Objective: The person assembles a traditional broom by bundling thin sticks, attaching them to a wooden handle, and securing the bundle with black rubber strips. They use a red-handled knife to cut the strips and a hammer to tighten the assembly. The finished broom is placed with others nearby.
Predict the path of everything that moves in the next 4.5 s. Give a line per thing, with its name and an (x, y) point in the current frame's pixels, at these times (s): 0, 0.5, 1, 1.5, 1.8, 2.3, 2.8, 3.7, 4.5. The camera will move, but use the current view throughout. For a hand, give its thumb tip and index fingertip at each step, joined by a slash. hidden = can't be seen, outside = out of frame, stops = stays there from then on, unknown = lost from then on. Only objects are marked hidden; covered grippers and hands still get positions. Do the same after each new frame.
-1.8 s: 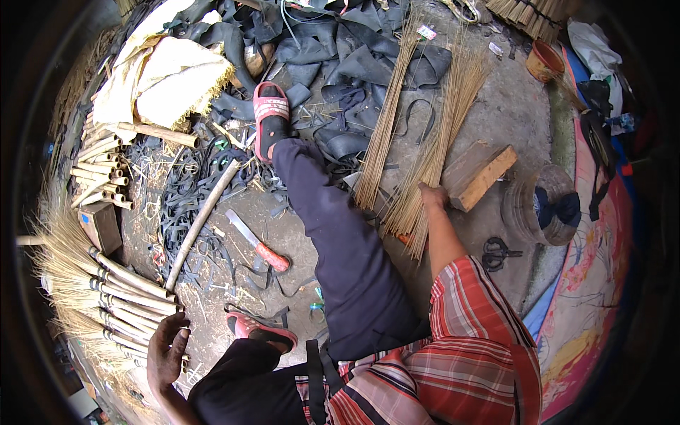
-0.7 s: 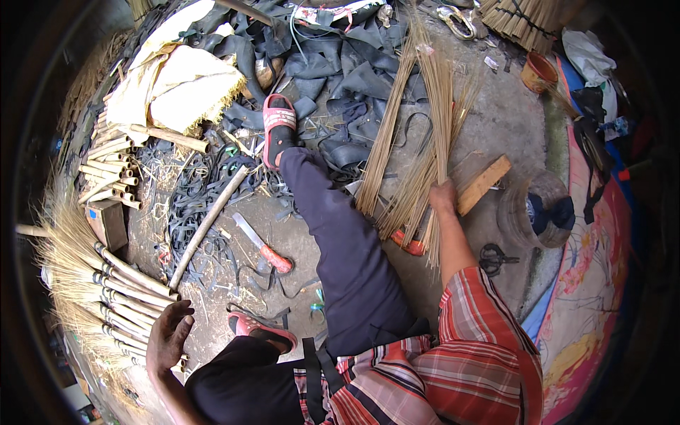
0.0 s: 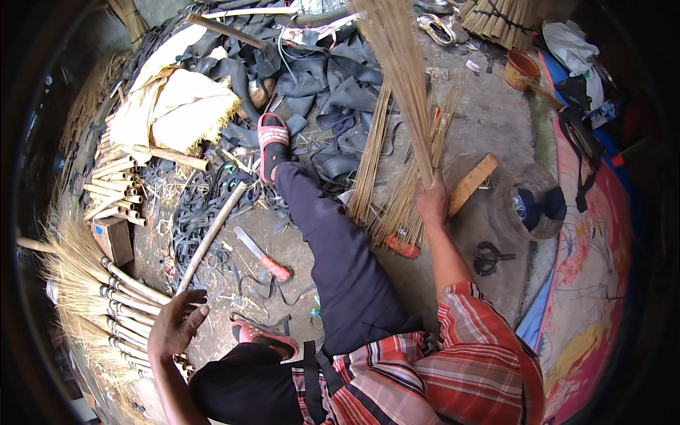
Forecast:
bundle of thin sticks: (409, 101) (229, 179) (96, 196) (197, 187) (191, 206) (131, 236) (134, 217) (144, 279) (122, 269)
left hand: (209, 311)/(201, 296) (311, 183)/(305, 158) (179, 183)/(167, 186) (272, 228)/(256, 215) (263, 233)/(267, 236) (212, 236)/(222, 242) (214, 234)/(227, 246) (177, 250)/(193, 263) (191, 270)/(205, 276)
right hand: (419, 180)/(427, 174) (358, 213)/(355, 194) (123, 284)/(108, 156) (214, 248)/(211, 230) (230, 256)/(229, 209) (256, 278)/(255, 268) (264, 290)/(268, 276) (284, 200)/(248, 215) (253, 307)/(245, 294)

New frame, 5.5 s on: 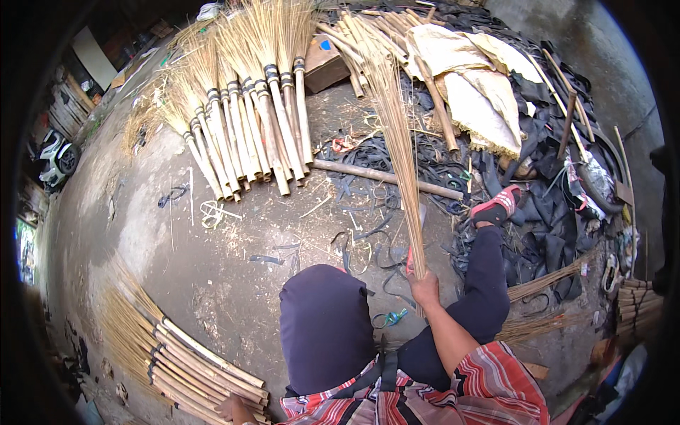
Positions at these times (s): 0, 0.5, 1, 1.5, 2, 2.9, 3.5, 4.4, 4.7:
bundle of thin sticks: (404, 165) (397, 175) (430, 169) (491, 167) (385, 154) (270, 177) (277, 183) stops
wooden broom handle with bristles: hidden (205, 389) (138, 326) (250, 196) (324, 203) (330, 211) (332, 214) stops
left hand: (239, 396)/(225, 400) (235, 397)/(237, 402) (193, 326)/(192, 329) (213, 171)/(224, 170) (292, 189)/(319, 187) (326, 192)/(324, 188) (325, 193)/(315, 184) (325, 196)/(324, 192) (324, 195)/(321, 192)
right hand: (410, 274)/(413, 269) (403, 275)/(407, 270) (409, 266)/(411, 262) (438, 253)/(442, 247) (412, 246)/(419, 239) (333, 207)/(334, 200) (330, 234)/(321, 219) (328, 227)/(330, 207) (326, 231)/(325, 218)

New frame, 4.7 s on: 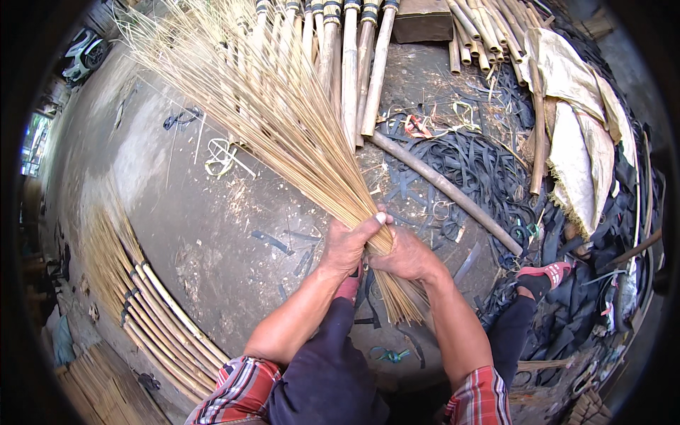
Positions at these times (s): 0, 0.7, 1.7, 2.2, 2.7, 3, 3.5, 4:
bundle of thin sticks: (319, 165) (323, 165) (297, 211) (364, 282) (358, 272) (362, 270) (362, 269) (355, 276)
wooden broom handle with bristles: (382, 244) (384, 242) (427, 247) (431, 258) (419, 249) (421, 249) (422, 247) (426, 257)
black rubber strip: hidden hidden hidden hidden hidden hidden (485, 307) (377, 272)
left hand: (381, 215)/(377, 203) (383, 207)/(379, 200) (350, 269)/(333, 223) (360, 302)/(349, 273) (358, 287)/(354, 266) (358, 286)/(352, 265) (357, 287)/(351, 265) (360, 283)/(358, 248)
right hand: (364, 260)/(367, 234) (367, 248)/(386, 215) (375, 237)/(376, 223) (371, 276)/(371, 270) (429, 318)/(432, 316) (419, 309)/(423, 309) (476, 311)/(481, 306) (380, 280)/(381, 273)

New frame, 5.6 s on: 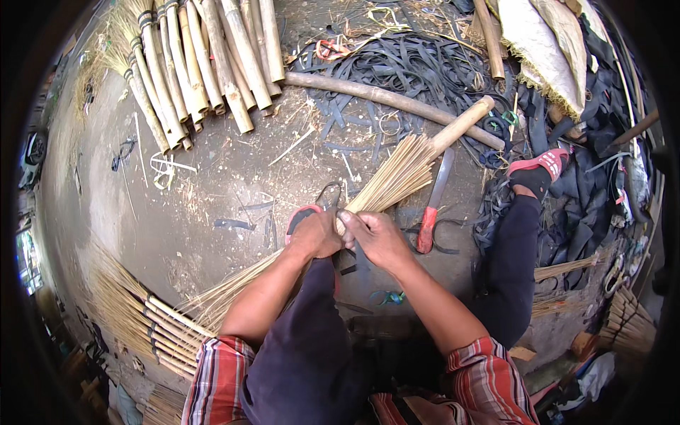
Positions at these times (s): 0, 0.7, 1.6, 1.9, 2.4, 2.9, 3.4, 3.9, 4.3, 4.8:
bundle of thin sticks: (335, 225) (329, 251) (327, 236) (334, 237) (334, 234) (333, 238) (338, 235) stops
wooden broom handle with bristles: (398, 175) (411, 191) (404, 179) (399, 179) (396, 178) (399, 177) (397, 184) (404, 197) (405, 204) (404, 209)
red-handled knife: (433, 204) (433, 204) (433, 204) (433, 204) (433, 204) (433, 204) (436, 201) (491, 213) (441, 222) (463, 214)
left hand: (349, 243)/(336, 222) (362, 241)/(349, 253) (356, 237)/(345, 209) (364, 231)/(350, 217) (361, 226)/(343, 212) (359, 228)/(342, 209) (359, 232)/(342, 211) (360, 245)/(356, 216) (359, 247)/(356, 223) (363, 248)/(358, 225)
right hand: (339, 213)/(344, 228) (366, 244)/(366, 244) (358, 218)/(363, 211) (366, 231)/(364, 233) (353, 237)/(359, 230) (355, 235)/(363, 233) (413, 225)/(432, 221) (457, 236)/(464, 232) (456, 242)/(462, 230) (444, 253)/(451, 243)

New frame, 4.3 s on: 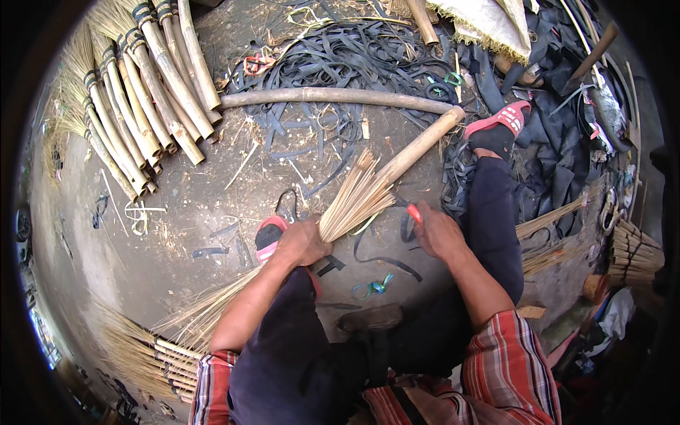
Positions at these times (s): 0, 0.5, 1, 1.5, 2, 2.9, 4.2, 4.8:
bundle of thin sticks: (306, 240) (306, 240) (307, 241) (281, 246) (272, 239) (279, 238) (258, 255) (259, 259)
wooden broom handle with bristles: (363, 193) (364, 198) (365, 202) (354, 196) (352, 189) (373, 182) (357, 192) (363, 194)
red-handled knife: (402, 202) (418, 188) (378, 224) (412, 215) (404, 217) (605, 307) (406, 214) (399, 223)
left hand: (328, 246)/(321, 223) (331, 246)/(323, 225) (331, 246)/(320, 229) (324, 239)/(309, 220) (317, 233)/(306, 212) (327, 234)/(313, 205) (331, 230)/(312, 207) (341, 235)/(333, 214)
right hand: (425, 218)/(428, 205) (413, 232)/(419, 220) (408, 249)/(413, 239) (403, 240)/(410, 228) (383, 229)/(389, 228) (582, 298)/(580, 294) (400, 229)/(402, 230) (389, 240)/(397, 237)

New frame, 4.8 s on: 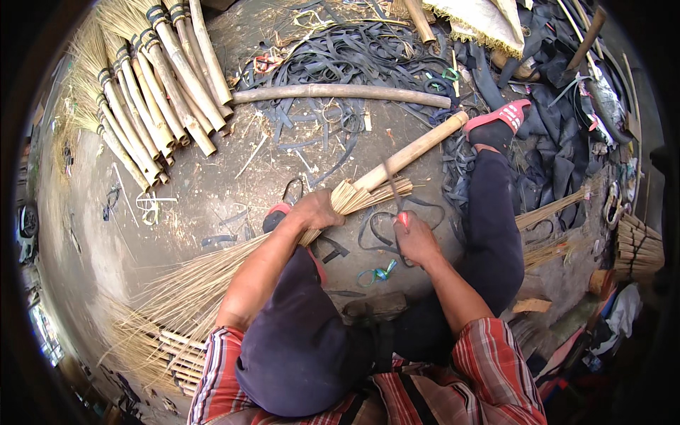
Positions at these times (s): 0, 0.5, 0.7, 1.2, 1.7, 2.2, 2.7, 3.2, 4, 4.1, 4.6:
red-handled knife: (397, 200) (390, 202) (415, 191) (371, 210) (399, 197) (387, 219) (399, 198) (367, 210) (393, 199) (366, 211) (391, 200)
left hand: (345, 221)/(338, 203) (341, 221)/(332, 203) (342, 221)/(331, 202) (333, 222)/(322, 202) (340, 227)/(336, 208) (349, 220)/(334, 198) (355, 218)/(337, 198) (352, 215)/(326, 193) (348, 220)/(327, 197) (349, 220)/(330, 201) (343, 219)/(324, 195)
right hand: (392, 226)/(400, 224) (404, 215)/(412, 217) (398, 225)/(405, 224) (380, 232)/(387, 230) (413, 215)/(421, 216) (389, 238)/(396, 235) (411, 217)/(420, 218) (382, 233)/(391, 231) stops

